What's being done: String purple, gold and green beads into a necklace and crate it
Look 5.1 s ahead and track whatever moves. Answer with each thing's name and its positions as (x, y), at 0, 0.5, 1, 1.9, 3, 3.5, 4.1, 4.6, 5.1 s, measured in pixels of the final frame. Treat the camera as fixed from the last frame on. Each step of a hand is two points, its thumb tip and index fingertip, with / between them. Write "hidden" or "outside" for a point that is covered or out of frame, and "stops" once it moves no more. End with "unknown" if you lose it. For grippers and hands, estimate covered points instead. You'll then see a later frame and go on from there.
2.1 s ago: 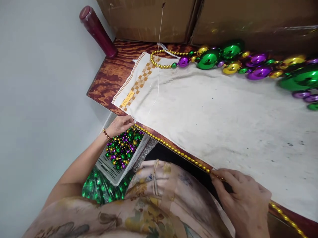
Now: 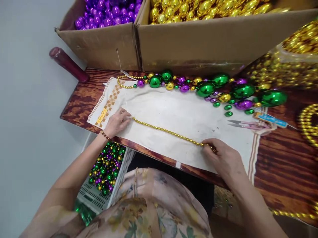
short gold bead strand: (167, 132) (169, 133) (172, 134) (173, 134) (172, 133) (171, 133) (173, 133) (179, 136) (169, 131)
long gold bead string: (298, 216) (278, 213) (280, 213) (288, 214) outside outside outside outside outside
left hand: (131, 119)/(132, 117) (130, 118)/(132, 118) (134, 121)/(135, 118) (143, 124)/(145, 123) (153, 127)/(154, 126) (157, 128)/(158, 127) (168, 133)/(170, 131) (176, 136)/(178, 134) (169, 132)/(172, 132)

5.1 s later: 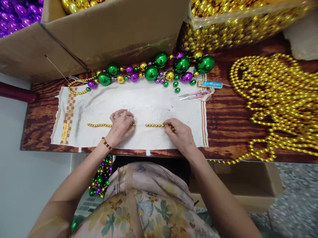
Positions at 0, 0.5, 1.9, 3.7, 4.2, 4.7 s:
short gold bead strand: (130, 125) (123, 126) (116, 138) (21, 117) (16, 120) (48, 118)
long gold bead string: (276, 109) (302, 113) outside outside stops
left hand: (132, 125)/(134, 124) (150, 126)/(152, 124) (122, 134)/(120, 140) (25, 128)/(22, 137) (13, 111)/(27, 114) unknown
right hand: (167, 126)/(163, 126) (167, 126)/(162, 126) (273, 107)/(263, 109) unknown

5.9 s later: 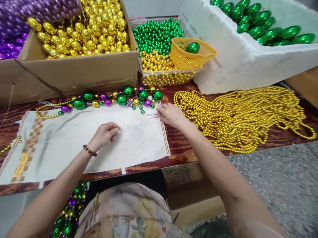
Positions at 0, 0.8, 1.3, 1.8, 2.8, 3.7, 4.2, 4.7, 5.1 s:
pink thread snips: (154, 116) (193, 109) (208, 129) (184, 130) (146, 133) (137, 129) (148, 117) stops
thin white thread: (128, 133) (136, 130) (137, 127) (136, 125) (126, 124) (108, 120) hidden hidden hidden
left hand: (119, 129)/(119, 130) (134, 127)/(135, 131) (135, 123)/(135, 127) (135, 122)/(135, 126) (124, 119)/(126, 123) (103, 117)/(105, 120) (134, 152)/(135, 158) (204, 180)/(200, 179) (168, 103)/(164, 106)
right hand: (160, 115)/(159, 113) (193, 114)/(193, 112) (204, 132)/(202, 130) unknown

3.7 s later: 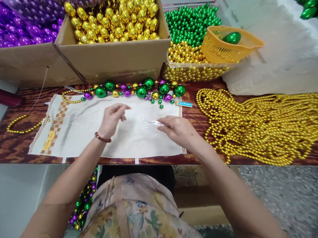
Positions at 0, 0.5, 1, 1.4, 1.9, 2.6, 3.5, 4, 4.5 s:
pink thread snips: (157, 123) (167, 113) stops
long beading needle: hidden hidden hidden hidden hidden (139, 108) (116, 121) (142, 126) (149, 126)
thin white thread: (130, 109) hidden hidden hidden hidden hidden (127, 126) (144, 129) (152, 127)
left hand: (127, 106)/(127, 109) (159, 143)/(159, 149) (226, 185)/(219, 184) (192, 99)/(187, 102) (192, 96)/(188, 99) (141, 108)/(144, 109) (117, 126)/(119, 125) (143, 128)/(146, 122) (147, 132)/(151, 125)
right hand: (160, 125)/(157, 122) (168, 114)/(166, 110) (219, 120)/(211, 118) (206, 111)/(200, 111) (197, 100)/(193, 103) (158, 118)/(156, 118) (138, 125)/(137, 128) (148, 125)/(149, 124) (155, 127)/(152, 130)

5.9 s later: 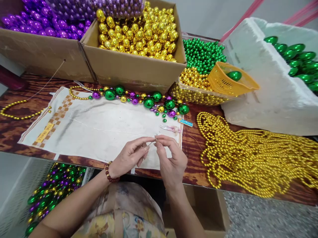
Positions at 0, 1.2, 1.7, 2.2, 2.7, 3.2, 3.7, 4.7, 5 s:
long beading needle: (152, 141) (156, 136) (154, 135) (166, 140) (175, 144) (183, 147) (173, 143) (165, 138) (165, 131)
small green bead: hidden hidden hidden hidden hidden hidden (162, 114) (160, 114) (165, 132)
thin white thread: (155, 138) (170, 134) (196, 156) hidden hidden hidden hidden hidden hidden
left hand: (149, 147)/(156, 140) (150, 140)/(156, 137) (146, 139)/(156, 134) (163, 157)/(173, 160) (165, 133)/(164, 129) (166, 121)/(165, 122) (164, 112)/(166, 113) (161, 113)/(163, 110) (168, 119)/(168, 112)
right hand: (158, 142)/(155, 144) (186, 128)/(185, 130) unknown

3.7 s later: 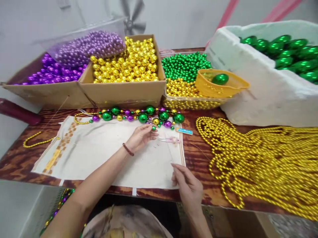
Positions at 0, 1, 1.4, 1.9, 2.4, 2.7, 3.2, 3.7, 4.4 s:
long beading needle: (170, 157) (161, 153) (161, 145) (157, 142) (154, 139) (155, 140) (146, 145) (142, 148) (144, 149)
small green bead: (154, 128) (150, 130) (161, 147) (159, 149) (157, 151) (157, 154) (150, 160) (146, 160) (146, 157)
large gold bead: hidden hidden hidden hidden (134, 64) (139, 118) (135, 126) (132, 125) (135, 133)
left hand: (155, 126)/(158, 127) (150, 128)/(153, 125) (156, 133)/(158, 126) (127, 63)/(127, 64) (137, 71)/(135, 60) (141, 124)/(142, 111) (135, 131)/(134, 120) (130, 125)/(131, 120) (136, 137)/(135, 127)
right hand: (177, 169)/(172, 166) (167, 167)/(162, 164) (165, 160)/(161, 160) unknown

